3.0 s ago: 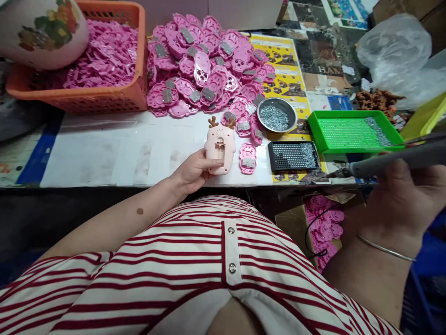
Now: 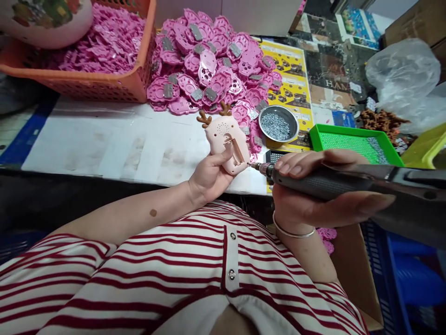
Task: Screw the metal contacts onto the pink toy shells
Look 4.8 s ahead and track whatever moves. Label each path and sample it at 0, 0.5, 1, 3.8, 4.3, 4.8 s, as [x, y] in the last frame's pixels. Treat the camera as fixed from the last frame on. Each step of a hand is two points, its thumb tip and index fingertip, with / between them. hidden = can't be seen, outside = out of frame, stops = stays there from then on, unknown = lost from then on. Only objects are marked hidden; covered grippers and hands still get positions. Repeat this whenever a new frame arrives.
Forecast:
pale pink reindeer toy shell with brown antlers: [227, 144] [226, 144] [226, 145] [200, 146] [168, 171] [169, 167]
grey electric screwdriver: [355, 186] [358, 192] [373, 198] hidden hidden hidden
left hand: [237, 143]/[237, 128] [235, 144]/[238, 128] [235, 148]/[237, 131] [177, 123]/[208, 133] [126, 139]/[136, 112] [182, 182]/[172, 127]
right hand: [368, 196]/[326, 158] [363, 210]/[329, 164] [363, 211]/[337, 156] [224, 192]/[229, 165] [190, 182]/[179, 169] [171, 163]/[172, 124]

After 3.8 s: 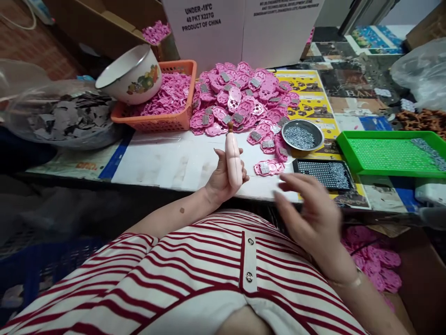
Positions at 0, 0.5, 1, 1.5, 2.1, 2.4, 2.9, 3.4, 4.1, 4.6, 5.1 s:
pale pink reindeer toy shell with brown antlers: [233, 161] [212, 180] [211, 178] [212, 185] [206, 187] [205, 191] [205, 195] [215, 196] [216, 193] stops
left hand: [215, 144]/[240, 150] [188, 157]/[188, 139] [224, 188]/[212, 148] [215, 188]/[214, 159] [206, 183]/[209, 157] [206, 186]/[208, 155] [208, 192]/[209, 160] [216, 194]/[221, 162] [214, 197]/[217, 161] [211, 198]/[224, 166] [216, 188]/[227, 168]
right hand: [261, 195]/[264, 172] [229, 189]/[221, 179] [216, 173]/[215, 145] [211, 179]/[206, 159] [204, 182]/[200, 164] [202, 185]/[198, 168] [201, 191]/[198, 172] [213, 192]/[212, 174] [214, 197]/[212, 179] [219, 191]/[217, 167] [219, 180]/[216, 167]

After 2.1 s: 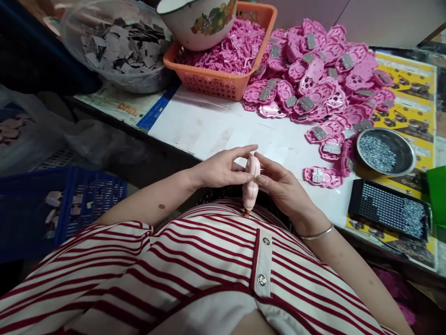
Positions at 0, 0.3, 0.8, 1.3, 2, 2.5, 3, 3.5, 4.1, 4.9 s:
pale pink reindeer toy shell with brown antlers: [251, 181] [250, 186] [247, 190] [260, 195] [260, 192] [262, 195] [263, 194] [259, 194] [258, 192] [259, 200]
left hand: [254, 178]/[262, 148] [253, 182]/[263, 145] [250, 188]/[261, 151] [263, 195]/[276, 159] [256, 195]/[272, 156] [254, 197]/[281, 166] [265, 188]/[281, 168] [262, 188]/[272, 172] [259, 196]/[266, 173] [261, 194]/[268, 181]
right hand: [254, 176]/[252, 153] [251, 180]/[249, 158] [247, 185]/[246, 161] [262, 192]/[261, 168] [257, 196]/[260, 174] [269, 194]/[270, 163] [272, 181]/[266, 162] [262, 183]/[259, 170] [260, 192]/[257, 173] [260, 204]/[258, 176]

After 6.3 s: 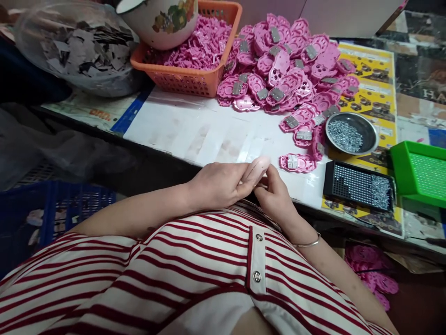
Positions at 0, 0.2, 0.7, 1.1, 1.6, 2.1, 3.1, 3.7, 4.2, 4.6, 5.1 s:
pale pink reindeer toy shell with brown antlers: [255, 172] [250, 156] [253, 158] [250, 158] [245, 170] [235, 165] [229, 168] [236, 167] stops
left hand: [264, 172]/[250, 183] [257, 159]/[242, 164] [260, 165]/[254, 153] [262, 153]/[260, 133] [254, 167]/[249, 139] [233, 146]/[241, 144] [226, 149]/[236, 140] [235, 149]/[240, 138] [234, 153]/[242, 138] [234, 156]/[245, 146] [234, 154]/[244, 146]
right hand: [253, 186]/[254, 162] [255, 171]/[270, 135] [258, 158]/[264, 148] [257, 147]/[256, 131] [245, 153]/[244, 145] [234, 153]/[228, 139] [227, 158]/[223, 144] [232, 154]/[230, 143] stops

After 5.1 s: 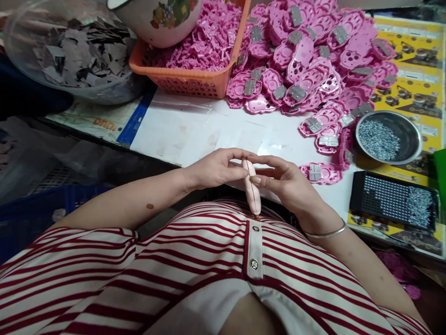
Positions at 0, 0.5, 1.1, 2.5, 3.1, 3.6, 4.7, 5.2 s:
pale pink reindeer toy shell with brown antlers: [252, 187] [251, 188] [249, 188] [253, 174] [244, 162] [264, 170] [263, 180] [272, 178]
left hand: [249, 173]/[259, 161] [252, 173]/[263, 162] [247, 174]/[261, 161] [247, 168]/[257, 160] [243, 163]/[246, 154] [257, 169]/[264, 161] [249, 177]/[256, 168] [265, 192]/[264, 177]
right hand: [250, 178]/[247, 159] [251, 179]/[248, 161] [247, 180]/[247, 161] [251, 187]/[260, 165] [257, 172]/[250, 154] [270, 176]/[272, 164] [273, 188]/[275, 176] unknown

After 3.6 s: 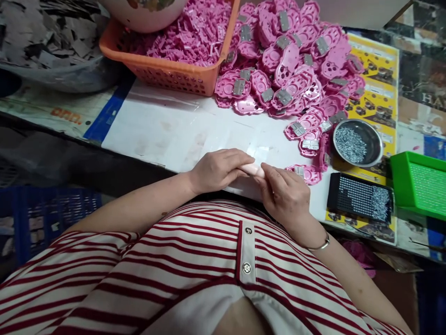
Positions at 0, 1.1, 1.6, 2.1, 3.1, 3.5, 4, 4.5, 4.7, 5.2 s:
pale pink reindeer toy shell with brown antlers: [252, 170] [251, 180] [260, 178] [257, 180] [278, 191] [276, 194] [279, 189] [272, 179] stops
left hand: [246, 169]/[253, 161] [238, 177]/[245, 168] [253, 192]/[253, 177] [254, 194]/[252, 167] [285, 190]/[289, 181] [279, 193]/[288, 184] [283, 189]/[288, 179] [275, 176]/[281, 172] [275, 174]/[284, 170] [279, 173]/[286, 168]
right hand: [259, 176]/[260, 164] [261, 188]/[263, 176] unknown

